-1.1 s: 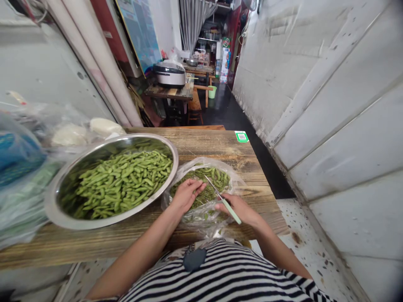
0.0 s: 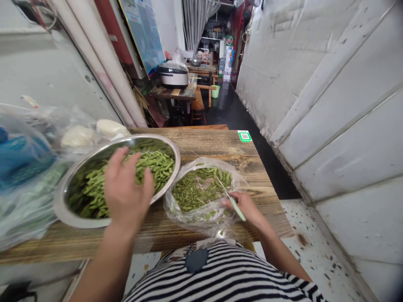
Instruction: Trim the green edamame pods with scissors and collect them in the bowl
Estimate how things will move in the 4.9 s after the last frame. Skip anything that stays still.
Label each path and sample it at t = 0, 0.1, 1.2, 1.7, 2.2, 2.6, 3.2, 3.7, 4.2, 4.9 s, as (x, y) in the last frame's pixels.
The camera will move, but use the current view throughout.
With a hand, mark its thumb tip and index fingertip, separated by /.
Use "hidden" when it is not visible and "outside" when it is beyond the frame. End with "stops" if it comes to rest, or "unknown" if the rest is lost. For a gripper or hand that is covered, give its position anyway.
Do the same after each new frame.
scissors with pale green handles: (230, 199) (232, 195) (228, 198) (227, 199) (226, 199) (224, 199) (237, 197) (240, 197) (236, 198) (226, 202)
handful of green edamame pods: hidden hidden (202, 186) (201, 188) (199, 182) (202, 185) (206, 175) (208, 177) (209, 179) (195, 187)
left hand: (158, 175)/(151, 159) (200, 195)/(208, 187) (206, 182)/(203, 181) (206, 184)/(204, 183) (200, 177)/(201, 174) (208, 183)/(207, 184) (211, 178)/(211, 173) (217, 176)/(221, 174) (217, 179)/(217, 180) (205, 188)/(206, 188)
right hand: (223, 201)/(229, 204) (226, 198)/(231, 202) (221, 203)/(224, 204) (220, 204)/(222, 205) (218, 205)/(220, 202) (218, 206)/(221, 203) (231, 201)/(234, 204) (233, 200)/(234, 199) (231, 203)/(233, 200) (220, 208)/(224, 204)

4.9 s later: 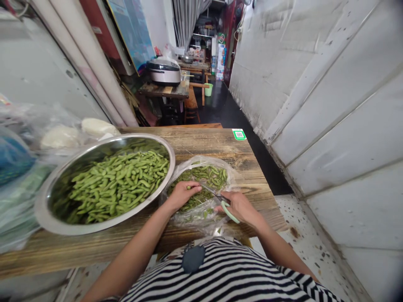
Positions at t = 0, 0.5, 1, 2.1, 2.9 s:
scissors with pale green handles: (222, 201) (222, 199) (222, 199) (236, 196) (223, 198)
handful of green edamame pods: (191, 187) (190, 182) (191, 183) (209, 179) (195, 187)
left hand: (202, 188)/(202, 188) (201, 184)/(198, 182) (203, 185)/(198, 184) (214, 180)/(216, 180) (206, 187)/(205, 190)
right hand: (217, 208)/(221, 203) (216, 206)/(218, 204) (214, 205)/(217, 207) (230, 199)/(231, 200) (217, 207)/(220, 203)

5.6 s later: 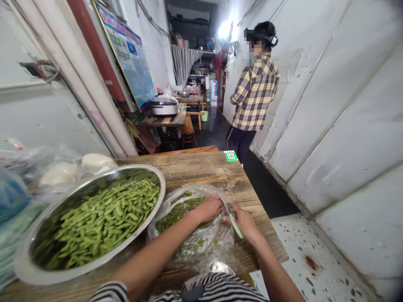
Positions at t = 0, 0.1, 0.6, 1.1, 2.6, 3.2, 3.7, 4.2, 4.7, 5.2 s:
scissors with pale green handles: (230, 216) (229, 216) (231, 214) (237, 220) (215, 228) (216, 227) (219, 229) (219, 231) (225, 225) (223, 225)
handful of green edamame pods: hidden hidden hidden hidden (196, 218) (197, 218) (198, 219) (198, 223) (203, 215) (203, 213)
left hand: (223, 209)/(223, 207) (220, 211)/(221, 207) (211, 213)/(212, 211) unknown
right hand: (226, 217)/(227, 207) (226, 217)/(228, 206) (231, 215)/(232, 213) (238, 221)/(238, 218) (207, 238)/(209, 234) (209, 235)/(214, 237) (213, 240)/(215, 233) (213, 241)/(217, 239) (217, 231)/(223, 234) (217, 233)/(223, 235)

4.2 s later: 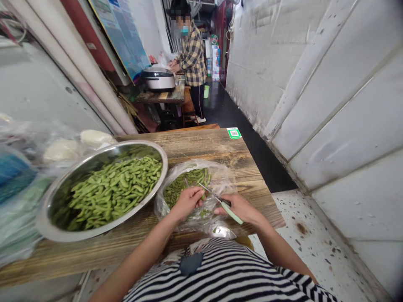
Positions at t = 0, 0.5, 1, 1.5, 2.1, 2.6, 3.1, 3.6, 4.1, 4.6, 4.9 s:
handful of green edamame pods: (202, 195) (206, 189) (207, 187) (205, 188) (200, 189) (200, 189) (197, 187) (196, 190) (193, 187) (190, 183) (190, 188)
left hand: (207, 191)/(206, 199) (206, 190)/(206, 190) (209, 188)/(209, 189) (209, 186)/(205, 187) (208, 187)/(205, 188) (207, 187)/(205, 192) (204, 185)/(201, 193) (205, 188)/(204, 191) (203, 186)/(198, 187) (199, 181)/(198, 182) (200, 185)/(200, 185)
right hand: (217, 211)/(221, 209) (221, 203)/(227, 205) (221, 204)/(226, 206) (218, 205)/(222, 205) (217, 207)/(222, 207) (216, 209)/(221, 207) (217, 207)/(219, 205) (216, 208)/(219, 205) stops

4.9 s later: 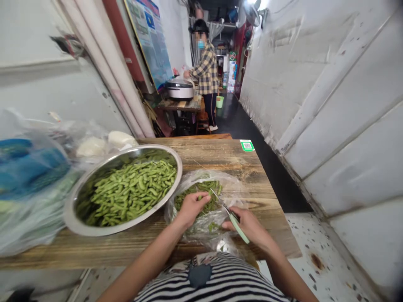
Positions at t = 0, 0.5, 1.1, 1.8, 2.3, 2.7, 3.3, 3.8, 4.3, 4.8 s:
scissors with pale green handles: (229, 214) (234, 213) (237, 211) (243, 212) (242, 211) (240, 210) (234, 211) (233, 212) (233, 216) (241, 213)
handful of green edamame pods: (203, 198) (211, 197) hidden hidden hidden hidden hidden hidden hidden hidden
handful of green edamame pods: hidden hidden hidden hidden hidden (217, 192) (210, 196) (210, 194) (211, 200) (218, 191)
left hand: (214, 196)/(213, 196) (216, 199)/(217, 197) (164, 190)/(173, 189) (221, 195)/(225, 191) (224, 192)/(220, 191) (220, 192)/(220, 193) (216, 195)/(215, 195) (214, 193)/(213, 195) (216, 199)/(215, 206) (215, 194)/(220, 197)
right hand: (225, 224)/(228, 220) (228, 220)/(228, 210) (231, 215)/(233, 210) (237, 216)/(238, 215) (237, 216)/(237, 214) (235, 215)/(236, 209) (227, 219)/(231, 217) (226, 220)/(229, 214) (228, 222)/(233, 224) (235, 217)/(239, 216)

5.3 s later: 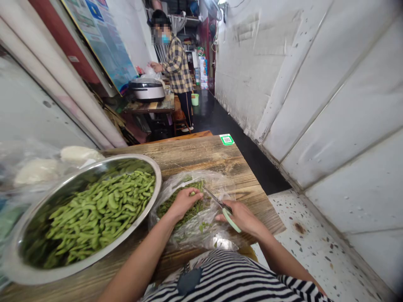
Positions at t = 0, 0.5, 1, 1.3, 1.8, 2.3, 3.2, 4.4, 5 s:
left hand: (204, 193)/(202, 196) (202, 198)/(201, 202) (203, 200)/(204, 203) (200, 195)/(198, 194) (202, 197)/(198, 194) (205, 199)/(199, 199) (195, 199)/(196, 198) (198, 193)/(197, 198) (201, 196)/(199, 198)
right hand: (219, 216)/(220, 211) (214, 218)/(220, 215) (213, 219)/(220, 219) (214, 218)/(220, 219) (213, 220)/(217, 215) (213, 221)/(220, 218) (221, 215)/(224, 214) (215, 217)/(219, 212) (212, 218)/(221, 219)

